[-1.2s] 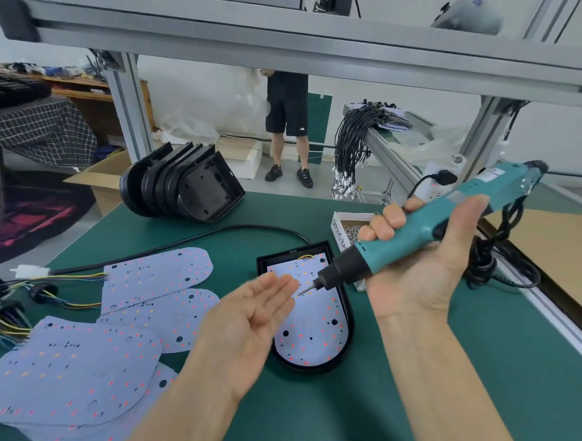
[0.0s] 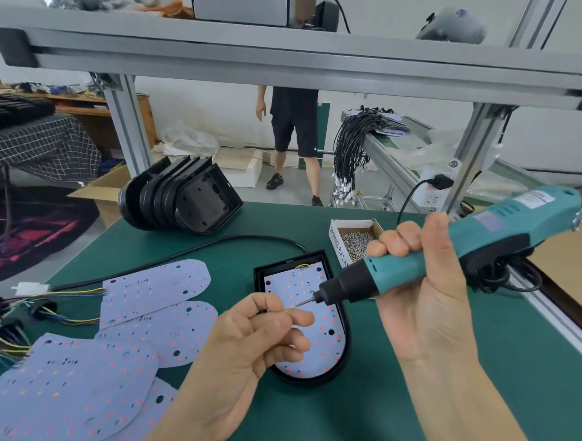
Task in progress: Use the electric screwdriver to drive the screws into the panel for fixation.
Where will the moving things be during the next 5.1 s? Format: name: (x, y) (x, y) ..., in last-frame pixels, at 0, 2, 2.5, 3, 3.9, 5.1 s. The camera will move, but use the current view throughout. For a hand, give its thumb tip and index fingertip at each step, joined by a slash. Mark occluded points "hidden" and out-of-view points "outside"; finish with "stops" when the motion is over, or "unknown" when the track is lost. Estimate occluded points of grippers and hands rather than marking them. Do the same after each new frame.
teal electric screwdriver: (446, 250) (440, 251) (437, 250) (434, 250) (385, 225) (346, 196)
black housing with LED panel fitted: (307, 320) (307, 320) (307, 320) (307, 320) (309, 316) (320, 324)
small silver screw: (293, 307) (294, 309) (294, 301) (295, 294) (287, 281) (285, 280)
left hand: (299, 325)/(287, 315) (290, 319)/(300, 312) (288, 309)/(302, 303) (292, 299)/(311, 291) (269, 292)/(260, 297) (296, 305)/(300, 288)
right hand: (437, 217)/(427, 230) (431, 244)/(421, 236) unknown

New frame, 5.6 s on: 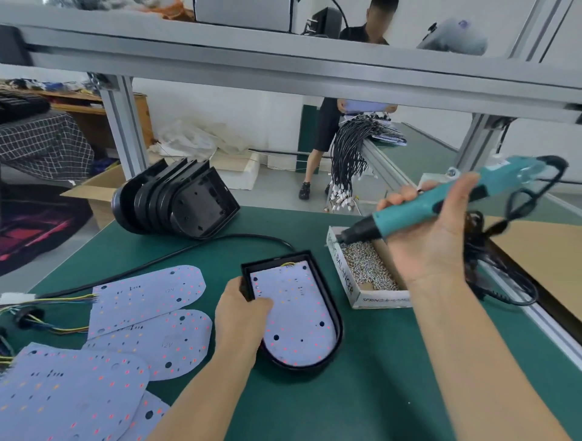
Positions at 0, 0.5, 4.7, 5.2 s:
teal electric screwdriver: (436, 202) (531, 245) hidden hidden
left hand: (270, 304)/(260, 284) (361, 270)/(367, 278) (296, 301)/(303, 298) (306, 295)/(316, 302)
right hand: (479, 178)/(429, 190) (573, 218)/(516, 233) unknown

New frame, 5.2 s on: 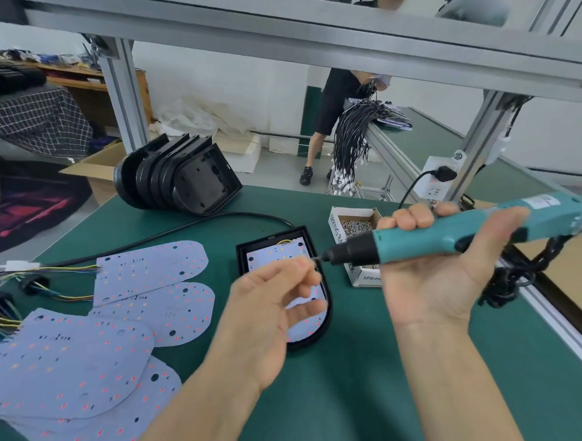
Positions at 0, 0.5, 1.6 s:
teal electric screwdriver: hidden (444, 236) (483, 251)
left hand: (310, 267)/(320, 274) (241, 293)/(248, 294) (267, 304)/(279, 305)

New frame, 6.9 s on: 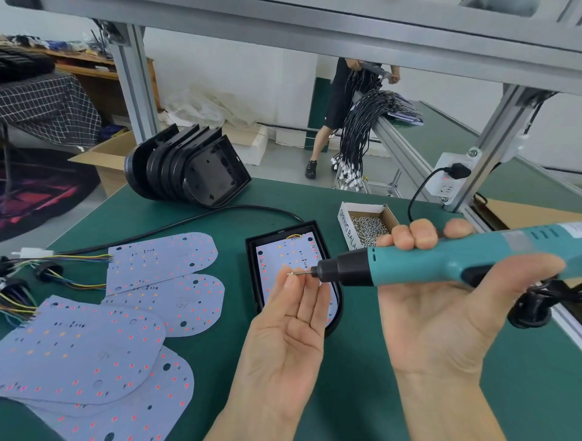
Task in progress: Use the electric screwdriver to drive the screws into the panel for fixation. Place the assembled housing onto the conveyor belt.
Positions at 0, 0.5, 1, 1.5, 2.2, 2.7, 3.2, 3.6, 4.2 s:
teal electric screwdriver: hidden hidden (455, 262) (430, 256) (397, 222) (441, 321) (412, 315) stops
black housing with LED panel fitted: (293, 268) (293, 268) (299, 282) (308, 281) (311, 283) (277, 224) (292, 207) (280, 232) (402, 162)
small silver screw: (295, 272) (306, 289) (318, 308) (312, 311) (313, 312) hidden hidden hidden hidden
left hand: (302, 281)/(298, 267) (317, 303)/(299, 263) (264, 282)/(247, 291) (300, 294)/(289, 272) (297, 295)/(294, 279) (257, 235)/(259, 212) (270, 215)/(274, 191) (260, 230)/(284, 224) (323, 201)/(331, 241)

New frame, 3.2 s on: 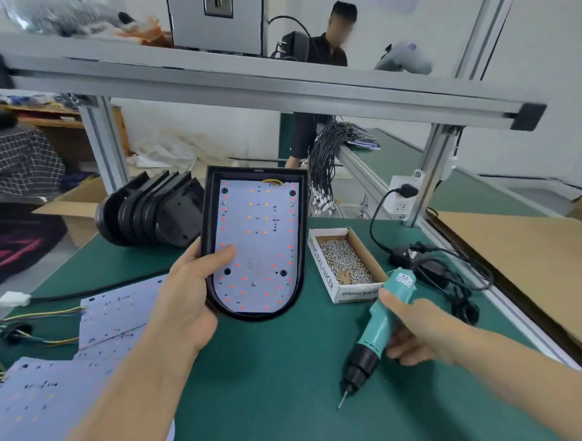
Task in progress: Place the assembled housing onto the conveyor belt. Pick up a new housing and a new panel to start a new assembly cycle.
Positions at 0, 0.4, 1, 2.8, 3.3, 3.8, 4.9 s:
black housing with LED panel fitted: (256, 242) (246, 265) (347, 192) outside outside outside hidden
empty black plastic housing: (182, 214) (182, 214) (182, 214) (182, 214) (182, 214) (182, 214) (196, 210)
left hand: (236, 251)/(239, 228) (228, 266)/(250, 258) (283, 233)/(296, 268) outside (482, 287)/(481, 262) (451, 290)/(449, 267) (177, 246)/(189, 235)
right hand: (376, 291)/(383, 330) (312, 218)/(310, 187) (355, 203)/(350, 194) outside unknown

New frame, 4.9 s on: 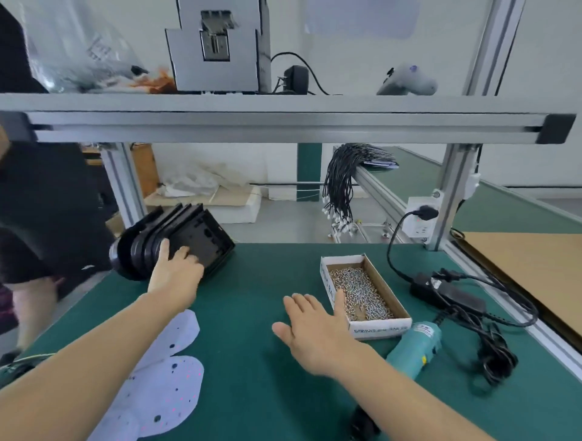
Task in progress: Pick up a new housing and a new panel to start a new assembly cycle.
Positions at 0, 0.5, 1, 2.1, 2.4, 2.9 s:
empty black plastic housing: (206, 242) (220, 256) (265, 399) (227, 435) stops
white LED panel with cable: (114, 426) (114, 426) (114, 426) (121, 333) (188, 286) (305, 258)
white LED panel with cable: hidden hidden hidden (68, 423) (88, 380) (90, 392)
left hand: (185, 280)/(198, 267) (191, 313)/(191, 303) (65, 344)/(79, 309) (58, 352)/(86, 302) (16, 417)/(57, 354) outside
right hand: (276, 317)/(286, 294) (266, 294)/(284, 270) (281, 358)/(275, 340) (131, 342)/(122, 343) (207, 288)/(205, 293) (317, 276)/(316, 268)

